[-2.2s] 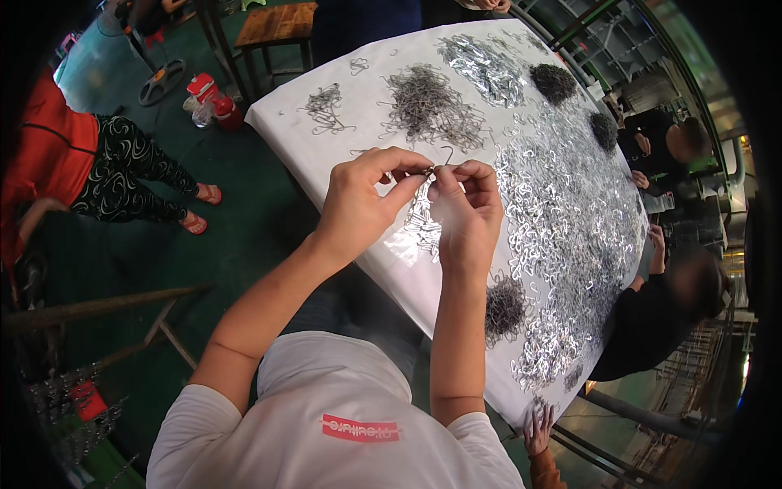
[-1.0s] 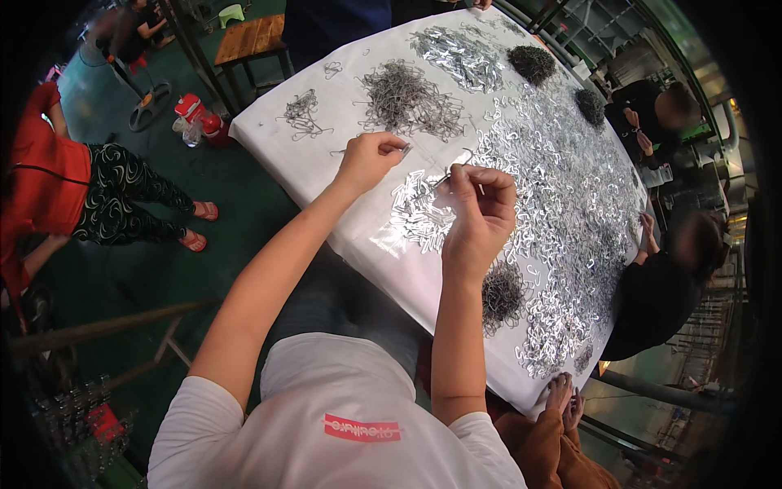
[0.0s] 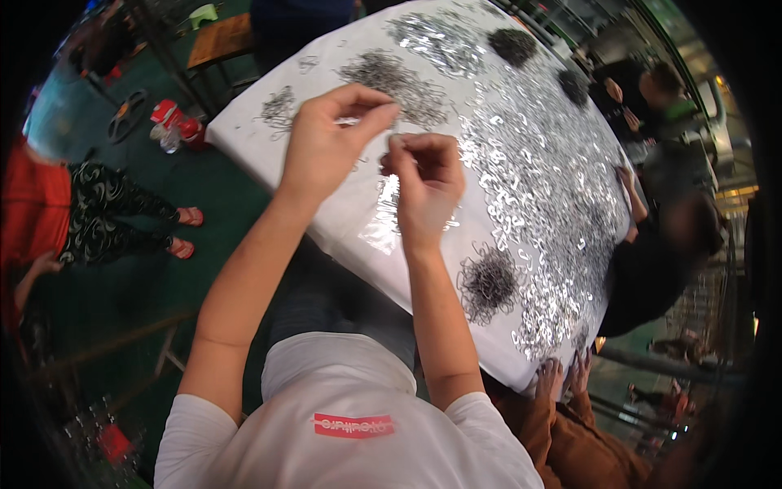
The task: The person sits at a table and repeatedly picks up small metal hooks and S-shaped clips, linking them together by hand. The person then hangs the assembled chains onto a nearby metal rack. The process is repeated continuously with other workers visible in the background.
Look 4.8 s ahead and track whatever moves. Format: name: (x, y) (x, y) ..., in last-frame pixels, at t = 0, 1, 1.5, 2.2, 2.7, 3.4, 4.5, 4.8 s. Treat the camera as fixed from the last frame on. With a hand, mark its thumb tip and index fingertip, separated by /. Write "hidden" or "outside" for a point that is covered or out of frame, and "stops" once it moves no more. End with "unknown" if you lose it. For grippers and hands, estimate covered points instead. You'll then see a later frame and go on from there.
chain of linked metal hooks and clips: (387, 153) (303, 275) (338, 285) (367, 282) (376, 287) (357, 268) (346, 267) (350, 268)
thin wire hook: hidden (358, 176) (345, 272) (381, 279) hidden hidden hidden hidden
thin wire hook: hidden hidden hidden hidden hidden hidden (348, 167) (364, 258)
left hand: (395, 114)/(390, 108) (294, 264)/(294, 256) (329, 287)/(328, 275) (380, 209)/(385, 200) (382, 201)/(386, 197) (356, 257)/(358, 248) (341, 271)/(340, 263) (343, 273)/(345, 266)
right hand: (395, 140)/(407, 143) (362, 180)/(364, 183) (346, 284)/(344, 280) (373, 286)/(377, 283) (377, 285)/(380, 281) (356, 272)/(361, 267) (353, 172)/(356, 170) (371, 253)/(370, 252)

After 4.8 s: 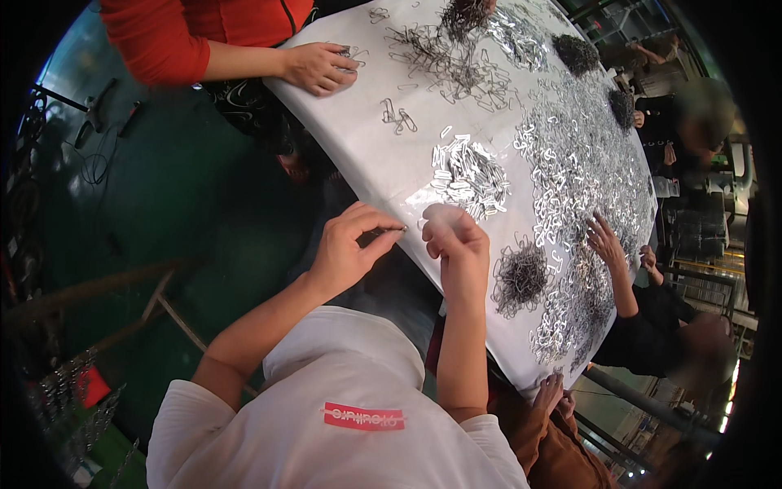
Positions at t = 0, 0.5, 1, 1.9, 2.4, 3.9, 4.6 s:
chain of linked metal hooks and clips: (403, 231) (420, 237) (426, 247) (418, 253) (407, 243) (396, 232) (416, 242)
thin wire hook: (422, 222) (427, 235) (441, 246) (433, 245) hidden hidden hidden
shiny metal clip: hidden hidden hidden (444, 163) (417, 200) hidden hidden
thin wire hook: hidden hidden hidden hidden hidden (424, 148) (423, 236)
left hand: (393, 235)/(398, 227) (408, 241)/(412, 233) (443, 176)/(449, 169) (439, 166)/(439, 162) (417, 211)/(418, 200) (389, 236)/(396, 227) (405, 246)/(416, 228)
right hand: (431, 219)/(430, 217) (430, 235)/(433, 234) (434, 251)/(440, 249) (427, 252)/(433, 248) (411, 242)/(416, 239) (425, 150)/(422, 153) (428, 237)/(428, 227)

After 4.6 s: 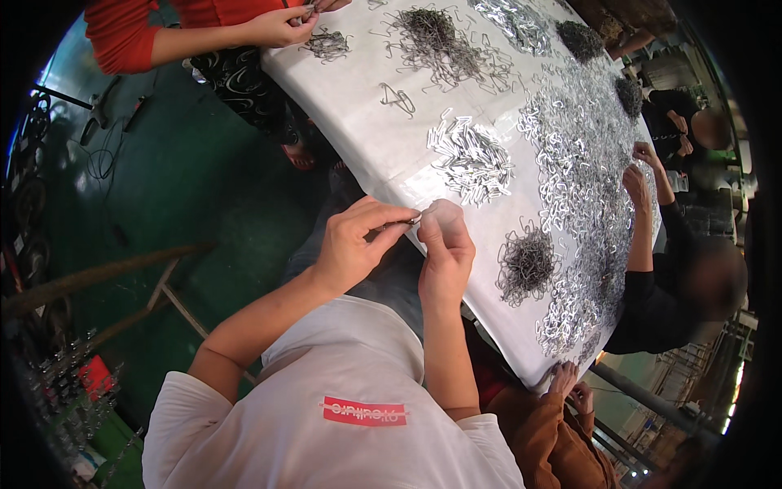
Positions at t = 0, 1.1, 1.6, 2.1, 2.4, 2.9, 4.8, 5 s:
chain of linked metal hooks and clips: (414, 221) (413, 229) (421, 209) (401, 209) (401, 212) (407, 228) (420, 206) (414, 203)
thin wire hook: hidden hidden hidden (404, 107) (420, 159) (413, 233) hidden hidden
left hand: (403, 226)/(413, 207) (427, 194)/(429, 188) (412, 211)/(415, 198) (393, 215)/(397, 204) (391, 218)/(395, 209) (397, 231)/(400, 223) (409, 206)/(417, 194) (401, 208)/(407, 198)
right hand: (426, 216)/(426, 206) (419, 231)/(422, 230) (418, 215)/(421, 213) (405, 111)/(414, 113) (421, 162)/(427, 167) (420, 232)/(422, 230) (406, 222)/(413, 216) (423, 170)/(423, 164)

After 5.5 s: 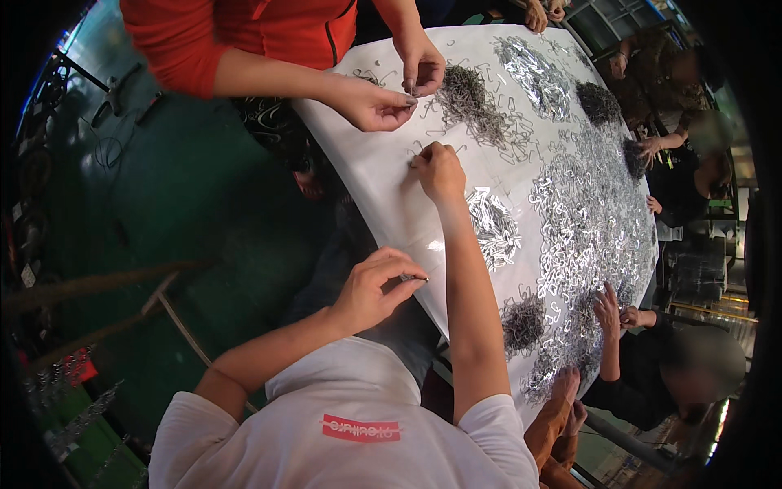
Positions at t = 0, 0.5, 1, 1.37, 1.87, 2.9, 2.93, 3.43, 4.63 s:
chain of linked metal hooks and clips: (425, 280) (427, 285) (433, 296) (431, 301) (420, 294) (424, 272) (425, 273) (422, 273) (385, 252)
thin wire hook: hidden hidden hidden hidden hidden hidden hidden (423, 151) (401, 224)
left hand: (415, 283)/(421, 275) (417, 290)/(425, 280) (424, 288)/(431, 279) (449, 235)/(454, 230) (444, 258)/(446, 251) (413, 278)/(422, 270) (412, 278)/(422, 270) (410, 277)/(420, 268) (376, 257)/(369, 234)
right hand: (416, 158)/(424, 158) (449, 279)/(446, 274) (437, 300)/(444, 300) (435, 305)/(444, 304) (430, 296)/(437, 293) (434, 190)/(436, 184) (433, 193)/(436, 187) (424, 156)/(427, 156) (391, 248)/(398, 246)

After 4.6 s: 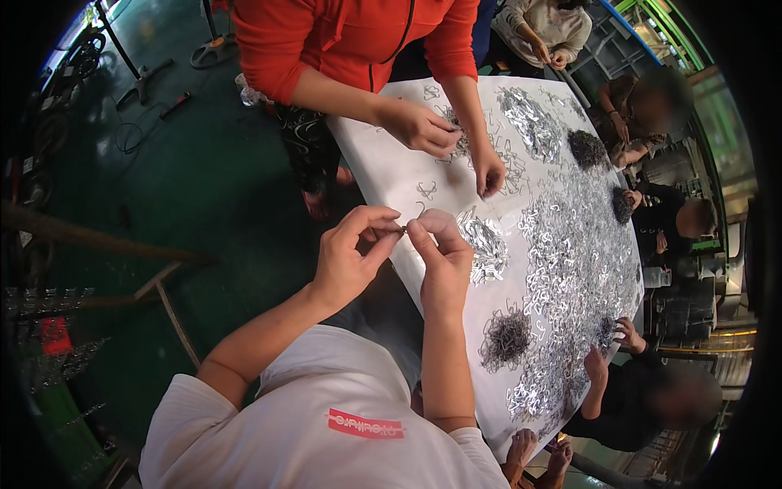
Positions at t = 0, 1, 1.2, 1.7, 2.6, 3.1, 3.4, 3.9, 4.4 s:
chain of linked metal hooks and clips: (403, 231) (273, 236) (231, 247) (105, 318) (59, 430) hidden hidden hidden hidden
thin wire hook: (418, 210) (226, 183) hidden hidden hidden hidden hidden hidden hidden
left hand: (394, 236)/(394, 214) (232, 228)/(231, 209) (181, 249)/(175, 233) (81, 367)/(74, 367) unknown
right hand: (409, 227)/(413, 228) (232, 209)/(233, 204) (176, 233)/(177, 226) (67, 355)/(68, 349) (87, 347)/(83, 331) (106, 337)/(103, 325) (109, 337)/(105, 327) (117, 337)/(112, 327) (120, 332)/(115, 321)

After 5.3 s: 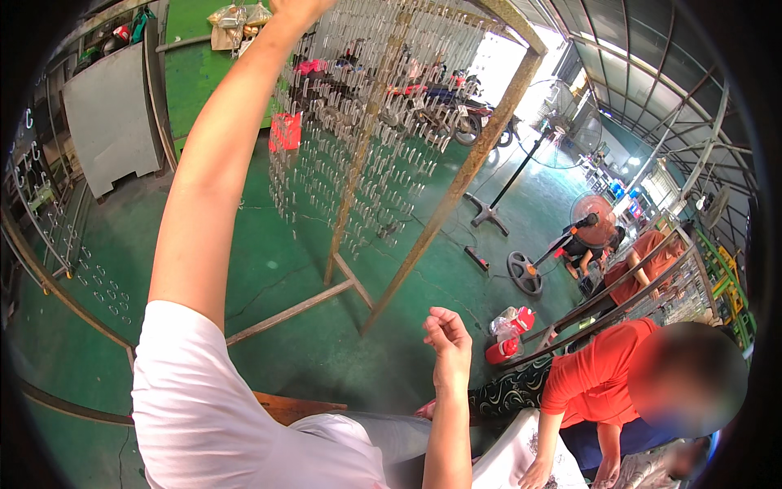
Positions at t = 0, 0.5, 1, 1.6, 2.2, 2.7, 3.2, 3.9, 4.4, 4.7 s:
chain of linked metal hooks and clips: (288, 147) (284, 146) (288, 151) (288, 193) hidden hidden hidden hidden hidden hidden
bunch of dark wire hooks: hidden hidden hidden hidden outside outside (503, 483) stops
left hand: outside outside outside (291, 49)/(286, 30) outside outside outside outside stops

